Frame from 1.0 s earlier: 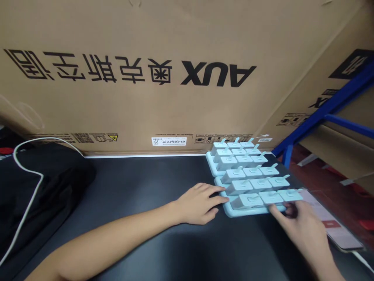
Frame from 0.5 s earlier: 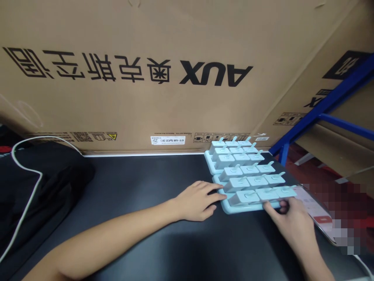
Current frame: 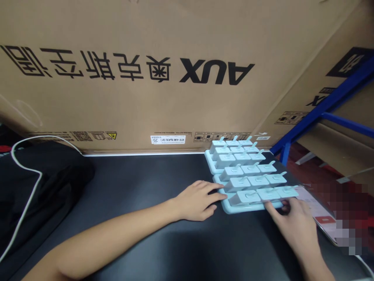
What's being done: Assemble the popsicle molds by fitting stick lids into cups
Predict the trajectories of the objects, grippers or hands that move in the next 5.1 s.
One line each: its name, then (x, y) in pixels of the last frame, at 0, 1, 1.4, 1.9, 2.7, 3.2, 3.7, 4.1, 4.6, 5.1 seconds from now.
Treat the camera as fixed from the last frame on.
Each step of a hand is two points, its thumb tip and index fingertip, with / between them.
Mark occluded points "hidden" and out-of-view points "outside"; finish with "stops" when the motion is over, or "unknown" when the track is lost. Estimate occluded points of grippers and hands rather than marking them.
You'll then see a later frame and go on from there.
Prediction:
light blue popsicle mold rack: (251, 196) (251, 196) (250, 195) (248, 196) (234, 192) (185, 185) (196, 194) (231, 198) (237, 193) (237, 193)
translucent popsicle cup: (280, 198) (281, 198) (281, 200) (280, 203) (275, 229) (239, 237) (254, 266) (240, 275) (194, 216) (170, 183)
light blue slotted lid: (287, 191) (287, 191) (287, 192) (286, 192) (295, 221) (241, 225) (244, 241) (224, 246) (186, 203) (167, 177)
light blue popsicle stick: (293, 188) (293, 188) (293, 189) (292, 190) (304, 225) (241, 229) (243, 243) (221, 254) (169, 175) (159, 161)
translucent popsicle cup: (262, 201) (262, 201) (263, 200) (261, 201) (243, 199) (185, 190) (200, 203) (244, 211) (249, 207) (249, 207)
light blue slotted lid: (268, 194) (268, 194) (267, 193) (265, 193) (247, 190) (186, 179) (200, 190) (246, 197) (252, 194) (252, 194)
light blue popsicle stick: (272, 190) (272, 190) (271, 190) (269, 190) (251, 186) (186, 174) (200, 186) (248, 194) (257, 190) (257, 190)
translucent popsicle cup: (240, 201) (240, 201) (240, 201) (238, 201) (223, 198) (165, 185) (177, 201) (221, 206) (227, 200) (227, 200)
light blue slotted lid: (248, 196) (248, 196) (247, 195) (244, 193) (227, 189) (165, 176) (177, 191) (226, 200) (231, 194) (231, 194)
light blue popsicle stick: (251, 194) (251, 194) (250, 192) (246, 190) (228, 186) (165, 171) (177, 187) (228, 197) (234, 190) (234, 190)
translucent popsicle cup: (272, 184) (272, 184) (273, 185) (272, 185) (257, 184) (204, 179) (216, 185) (252, 187) (260, 185) (260, 185)
light blue slotted lid: (276, 179) (276, 179) (276, 179) (275, 179) (260, 178) (206, 170) (217, 177) (255, 179) (263, 179) (263, 179)
light blue popsicle stick: (282, 174) (282, 174) (281, 174) (280, 175) (265, 174) (209, 165) (220, 172) (260, 175) (268, 175) (268, 175)
popsicle cup with blue stick lid: (257, 182) (257, 182) (257, 182) (255, 181) (242, 179) (186, 169) (197, 180) (237, 185) (244, 182) (244, 182)
left hand: (216, 207)/(227, 197) (217, 207)/(227, 197) (217, 208)/(227, 197) (216, 208)/(226, 198) (206, 208)/(212, 199) (155, 197)/(159, 187) (166, 217)/(167, 204) (202, 223)/(204, 204) (158, 167)/(156, 176) (153, 163)/(151, 165)
right hand: (266, 200)/(282, 206) (267, 199)/(283, 205) (267, 198)/(284, 206) (265, 200)/(284, 209) (259, 224)/(284, 228) (233, 233)/(229, 222) (242, 258)/(231, 225) (220, 270)/(213, 231) (180, 222)/(189, 199) (160, 187)/(174, 176)

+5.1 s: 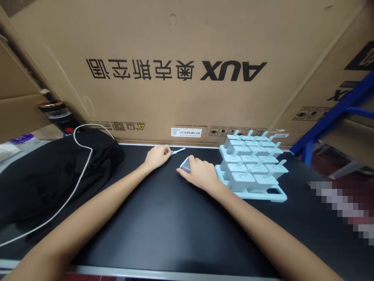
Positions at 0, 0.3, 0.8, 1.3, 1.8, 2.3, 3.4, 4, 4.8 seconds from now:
translucent popsicle cup: (188, 166) (183, 156) (188, 161) (184, 167) (156, 160) (159, 153) (160, 158) stops
light blue slotted lid: (184, 163) (179, 152) (186, 151) (189, 158) stops
translucent popsicle cup: (261, 187) (261, 187) (261, 187) (261, 187) (261, 187) (266, 187) (273, 183) (203, 186) (204, 187)
light blue slotted lid: (266, 180) (266, 180) (266, 180) (266, 180) (266, 180) (271, 179) (285, 179) (200, 177) (199, 179)
light blue popsicle stick: (270, 175) (270, 175) (270, 175) (270, 175) (270, 175) (275, 174) (294, 175) (201, 173) (184, 153)
left hand: (172, 151)/(169, 154) (178, 156)/(177, 148) (181, 151)/(184, 148) (176, 169)/(170, 168) (155, 160)/(142, 164) (165, 153)/(155, 150) (189, 159)/(190, 155) (190, 169)/(190, 168) (181, 150)/(176, 150)
right hand: (179, 169)/(191, 163) (180, 161)/(188, 147) (184, 166)/(189, 151) (186, 177)/(186, 156) (250, 201)/(247, 192) (263, 192)/(279, 189) (259, 182)/(277, 194) (200, 193)/(205, 188) (202, 197)/(204, 187)

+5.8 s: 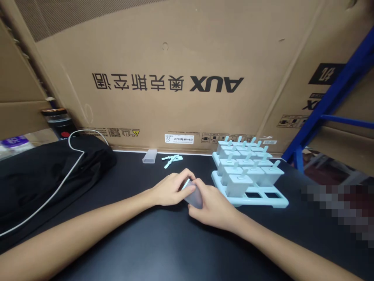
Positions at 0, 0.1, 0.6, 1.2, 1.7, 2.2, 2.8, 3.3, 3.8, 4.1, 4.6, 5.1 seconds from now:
translucent popsicle cup: (194, 196) (194, 195) (191, 195) (192, 194) (151, 153) (151, 152) (151, 152) (151, 150) (151, 151) (152, 150) (153, 151) (149, 153)
light blue slotted lid: (186, 184) (186, 181) (176, 165) stops
translucent popsicle cup: (237, 188) (237, 188) (237, 188) (237, 188) (237, 188) (237, 188) (237, 188) (236, 185) (234, 186) (237, 185) (207, 193) (185, 178)
light blue slotted lid: (241, 179) (241, 179) (241, 179) (241, 179) (241, 179) (241, 179) (241, 179) (238, 176) (236, 176) (239, 175) (201, 183) (181, 176)
light blue popsicle stick: (244, 173) (244, 173) (244, 173) (244, 173) (244, 173) (244, 173) (244, 173) (240, 171) (238, 171) (242, 170) (198, 175) (168, 177)
left hand: (195, 188)/(194, 183) (193, 183)/(193, 183) (180, 164)/(179, 162) (185, 190)/(192, 171) (158, 158)/(149, 151) (157, 158)/(148, 152) (157, 158)/(151, 150) (157, 159)/(154, 149) (157, 158)/(152, 149) (156, 156)/(152, 147) (160, 159)/(156, 153) (168, 178)/(172, 175)
right hand: (192, 205)/(191, 191) (192, 205)/(191, 190) (191, 207)/(192, 195) (188, 205)/(189, 192) (194, 196)/(189, 174) (190, 209)/(182, 200) (234, 187)/(237, 172) (230, 188)/(248, 171) (229, 186)/(240, 173) (231, 185)/(243, 171) (207, 193)/(202, 173) (184, 182)/(186, 173)

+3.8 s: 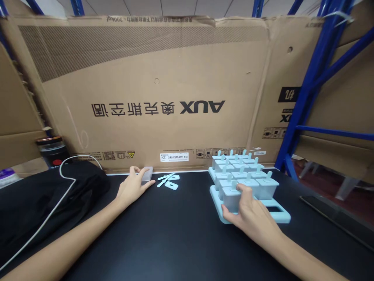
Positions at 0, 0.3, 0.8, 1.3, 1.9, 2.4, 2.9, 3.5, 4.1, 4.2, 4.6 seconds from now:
translucent popsicle cup: (233, 201) (235, 200) (205, 212) (182, 198) (180, 198) (190, 224) (192, 228) (170, 181) (144, 172) stops
light blue slotted lid: (233, 190) (235, 189) (199, 202) (179, 195) (175, 195) (173, 195) stops
light blue popsicle stick: (234, 184) (237, 184) (195, 193) (165, 198) hidden hidden hidden (157, 190) stops
left hand: (153, 178)/(148, 169) (152, 176)/(147, 167) (156, 180)/(152, 173) (165, 199)/(169, 196) (169, 200)/(173, 195) (170, 200)/(168, 201) (174, 213)/(179, 200) (162, 194)/(160, 188) (148, 174)/(143, 171) (149, 176)/(144, 169) (149, 176)/(144, 168)
right hand: (228, 202)/(236, 187) (229, 200)/(238, 184) (206, 213)/(199, 190) (182, 202)/(184, 192) (173, 202)/(178, 177) (184, 238)/(184, 216) (190, 243)/(182, 210) (193, 231)/(198, 229) (186, 262)/(196, 259) (186, 260)/(196, 258) (198, 243)/(209, 245)

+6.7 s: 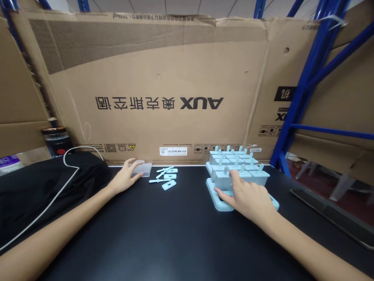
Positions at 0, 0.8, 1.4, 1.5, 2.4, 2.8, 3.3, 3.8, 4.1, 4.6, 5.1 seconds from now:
light blue popsicle mold rack: (241, 196) (241, 196) (250, 197) (251, 197) (248, 195) stops
translucent popsicle cup: (259, 180) (259, 181) (266, 182) (267, 182) (268, 180) (252, 170) (178, 169) (178, 169) (173, 168) (150, 189) (151, 166)
light blue slotted lid: (259, 173) (260, 174) (269, 174) (270, 174) (271, 171) (255, 160) (176, 168) (175, 169) (170, 171) hidden hidden
light blue popsicle stick: (261, 167) (262, 167) (271, 168) (271, 168) (272, 165) (256, 152) (169, 171) (163, 185) stops
popsicle cup with blue stick lid: (243, 176) (243, 176) (249, 182) (249, 182) (241, 180) stops
left hand: (142, 172)/(143, 163) (141, 174)/(144, 164) (143, 176)/(144, 163) (142, 176)/(145, 164) (141, 176)/(145, 171) (139, 175)/(145, 171) (139, 175)/(145, 171) (140, 173)/(145, 170) (140, 174)/(146, 169) (141, 174)/(143, 164) (142, 174)/(143, 163)
right hand: (219, 186)/(232, 175) (250, 180)/(260, 179) (258, 180)/(269, 186) (256, 183)/(270, 190) (258, 180)/(273, 187) (245, 176)/(250, 167) (182, 173)/(180, 163) (175, 175)/(179, 165) (168, 176)/(177, 164) (152, 197)/(153, 187) (151, 169)/(156, 163)

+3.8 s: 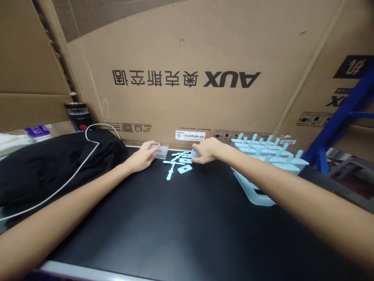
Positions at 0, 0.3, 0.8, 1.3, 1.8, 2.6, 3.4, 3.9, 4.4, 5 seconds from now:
translucent popsicle cup: (196, 154) (192, 153) (168, 170) (169, 148) (156, 148) (155, 148) (151, 146) stops
light blue popsicle stick: (171, 172) (171, 172) (171, 172) (171, 172) (171, 172) (171, 172) (171, 172) (171, 172) (179, 170) (179, 168)
popsicle cup with blue stick lid: (283, 167) (283, 167) (283, 167) (283, 167) (283, 167) (283, 167) (283, 167) (285, 174) stops
left hand: (156, 155)/(161, 152) (156, 155)/(161, 151) (156, 156)/(158, 146) (157, 156)/(158, 145) (157, 156)/(156, 142) (156, 154)/(158, 143) (157, 154)/(155, 141) (156, 150)/(153, 140) (181, 177)/(184, 176) (180, 173)/(183, 172)
right hand: (192, 160)/(196, 150) (185, 160)/(194, 149) (169, 179)/(169, 169) (168, 152)/(172, 146) (171, 151)/(164, 147) (161, 148)/(165, 146) (290, 166)/(289, 159) (271, 176)/(288, 177) (270, 176)/(291, 184) (270, 176)/(291, 185)

